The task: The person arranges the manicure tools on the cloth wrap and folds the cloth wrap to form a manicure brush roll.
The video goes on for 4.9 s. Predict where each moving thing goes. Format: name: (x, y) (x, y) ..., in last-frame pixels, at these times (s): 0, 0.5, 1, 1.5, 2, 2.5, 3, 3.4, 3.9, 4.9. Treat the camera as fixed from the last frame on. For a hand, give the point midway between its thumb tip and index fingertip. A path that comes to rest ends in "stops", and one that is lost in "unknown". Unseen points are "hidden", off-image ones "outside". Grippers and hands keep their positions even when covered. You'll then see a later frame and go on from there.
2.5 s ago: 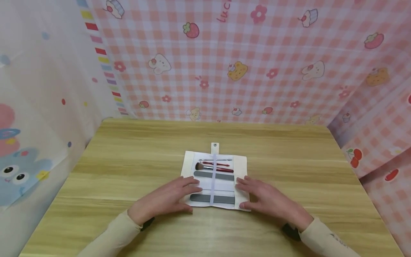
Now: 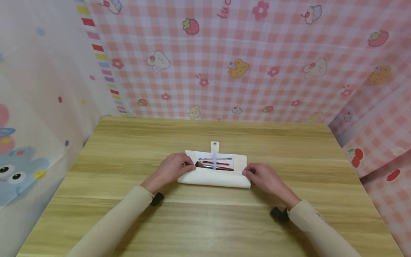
left hand: (194, 167) (194, 169) (197, 176) (197, 179) (196, 174) (196, 172) (195, 165) (194, 163) (195, 163) (205, 173)
right hand: (241, 171) (240, 172) (240, 172) (245, 170) (238, 180) (240, 173) (240, 167) (239, 164) (237, 163) (236, 164)

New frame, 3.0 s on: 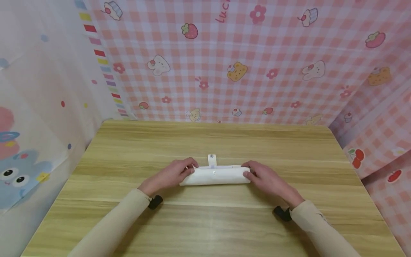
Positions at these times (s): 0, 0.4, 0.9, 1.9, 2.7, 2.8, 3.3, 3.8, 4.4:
left hand: (196, 167) (195, 165) (195, 165) (205, 175) stops
right hand: (240, 169) (239, 165) (237, 164) (236, 165) (215, 152) (214, 152) (213, 158) (213, 164) (213, 168)

